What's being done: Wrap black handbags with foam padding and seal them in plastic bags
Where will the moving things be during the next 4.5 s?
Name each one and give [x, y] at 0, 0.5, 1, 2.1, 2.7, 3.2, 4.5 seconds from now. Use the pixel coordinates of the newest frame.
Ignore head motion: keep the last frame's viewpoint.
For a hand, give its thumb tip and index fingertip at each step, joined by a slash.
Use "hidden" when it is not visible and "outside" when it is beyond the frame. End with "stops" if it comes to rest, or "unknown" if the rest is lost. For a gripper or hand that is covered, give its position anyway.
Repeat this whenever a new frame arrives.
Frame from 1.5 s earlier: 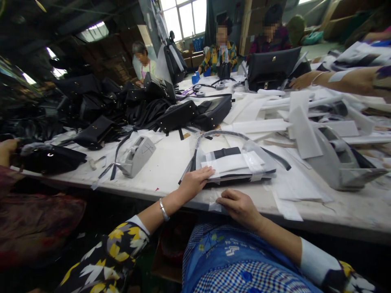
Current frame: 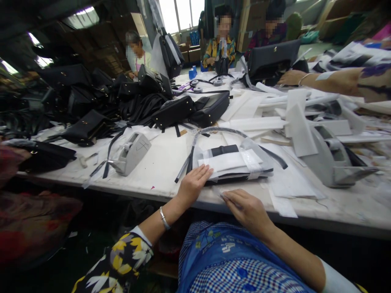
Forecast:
clear plastic strip: [219, 194] [216, 191] [215, 203] [215, 203] [215, 203] [215, 203] [215, 183]
left hand: [205, 178]/[213, 170] [206, 182]/[214, 173] [207, 181]/[215, 173] [209, 186]/[214, 172] [208, 182]/[214, 171] [204, 172]/[212, 163] [206, 170]/[214, 159]
right hand: [227, 198]/[221, 196] [222, 195]/[214, 195] [227, 188]/[222, 185] [219, 180]/[214, 177] [220, 179]/[211, 173] [225, 185]/[219, 180] [219, 188]/[214, 189]

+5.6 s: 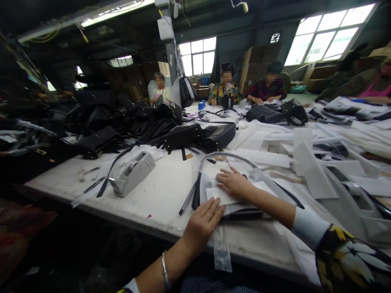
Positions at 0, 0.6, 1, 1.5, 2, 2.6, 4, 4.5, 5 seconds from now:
black handbag with white foam padding: [235, 198] [235, 193] [240, 194] [242, 194] [243, 197] [239, 197] [236, 195] [239, 196] [240, 196]
clear plastic strip: [221, 247] [221, 247] [221, 247] [220, 249] [218, 254] [221, 205] [218, 201] stops
left hand: [216, 217]/[224, 207] [216, 217]/[224, 207] [215, 217]/[224, 208] [215, 217]/[223, 208] [212, 216]/[222, 208] [214, 218]/[218, 212] [208, 213]/[221, 202] [209, 214]/[222, 202] [211, 215]/[222, 202]
right hand: [217, 183]/[215, 179] [223, 202]/[216, 193] [229, 210]/[220, 199] [225, 252]/[214, 249] [224, 273]/[211, 268] [221, 191]/[216, 192] [373, 189]/[378, 199] outside/[390, 197] outside

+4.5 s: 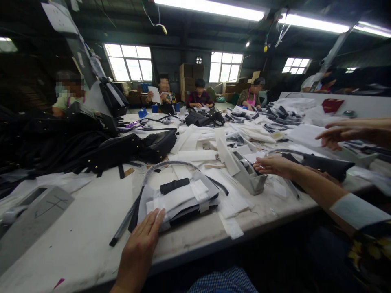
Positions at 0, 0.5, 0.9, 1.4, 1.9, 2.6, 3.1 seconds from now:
black handbag with white foam padding: [178, 198] [180, 197] [179, 197] [174, 198] [173, 203] [171, 197] [170, 198]
right hand: [255, 158]/[255, 163] [266, 187]/[267, 187] [270, 198]/[266, 196] [172, 215]/[176, 217] [163, 208]/[163, 205] [158, 204]/[160, 190] [147, 191]/[158, 191]

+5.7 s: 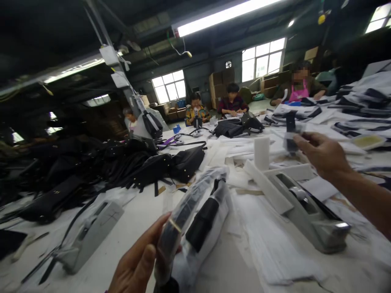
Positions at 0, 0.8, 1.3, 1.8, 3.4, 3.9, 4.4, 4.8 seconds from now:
black handbag with white foam padding: [199, 228] outside outside outside [174, 258] [165, 271] outside outside
small cardboard strip: hidden hidden hidden hidden hidden [240, 188] [191, 229] [199, 244]
left hand: [149, 246]/[163, 217] [194, 231]/[192, 208] [195, 229]/[188, 210] [192, 232]/[194, 217] [169, 219]/[170, 206] [170, 217]/[172, 215] [176, 231]/[178, 223] [172, 236]/[176, 221]
right hand: [292, 138]/[293, 139] [196, 233]/[194, 216] [194, 246]/[193, 231] [192, 257]/[190, 228] [242, 192]/[244, 187] [239, 188]/[236, 191] [191, 238]/[196, 231] [189, 233]/[181, 224]

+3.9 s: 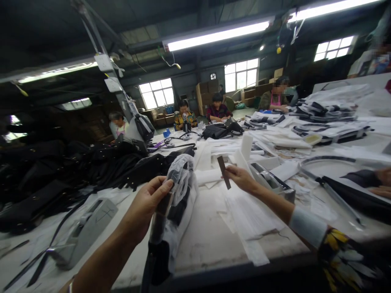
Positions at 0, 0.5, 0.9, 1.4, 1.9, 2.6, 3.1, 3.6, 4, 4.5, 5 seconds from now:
black handbag with white foam padding: [173, 216] [173, 227] [168, 232] [166, 233] [166, 237] [166, 243] [166, 249] [186, 211] [188, 212] [179, 221] [178, 219]
small cardboard strip: [224, 173] [189, 192] [196, 192] [171, 179] [187, 185] [176, 183] [178, 188] stops
left hand: [175, 180]/[175, 184] [181, 185]/[181, 187] [179, 185]/[179, 184] [178, 183]/[160, 167] [179, 187]/[176, 170] [184, 190]/[178, 187] [174, 190]/[178, 192] [177, 199]/[171, 176] [185, 202]/[177, 177] [180, 193]/[175, 188] [182, 192]/[177, 186]
right hand: [223, 172]/[222, 176] [190, 195]/[193, 196] [190, 183]/[184, 184] [181, 182]/[179, 185] [201, 184]/[194, 183] [184, 189]/[180, 187] [182, 192]/[181, 189] [175, 195]/[179, 192] [183, 188]/[180, 190] [217, 180]/[212, 178] [279, 177]/[281, 183]

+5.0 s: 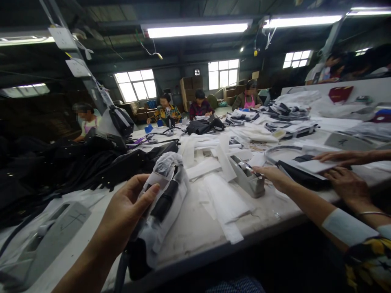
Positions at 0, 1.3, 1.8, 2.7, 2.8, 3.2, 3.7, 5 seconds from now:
black handbag with white foam padding: [159, 212] [151, 228] [148, 232] [153, 230] [153, 231] [150, 235] [153, 234] [153, 229]
small cardboard strip: [156, 181] [161, 184] [161, 188] [164, 185] [165, 186] stops
left hand: [162, 185]/[157, 180] [164, 189]/[162, 185] [166, 195]/[163, 191] [166, 199]/[161, 189] [166, 199]/[161, 190] [166, 200]/[161, 190] [167, 202]/[163, 192] [167, 199]/[162, 187]
right hand: [253, 167]/[254, 172] [168, 190]/[170, 198] [164, 192]/[173, 202] [173, 195]/[177, 199] [173, 195]/[177, 199] [168, 199]/[173, 204] [172, 199]/[169, 190] [162, 194]/[162, 188]

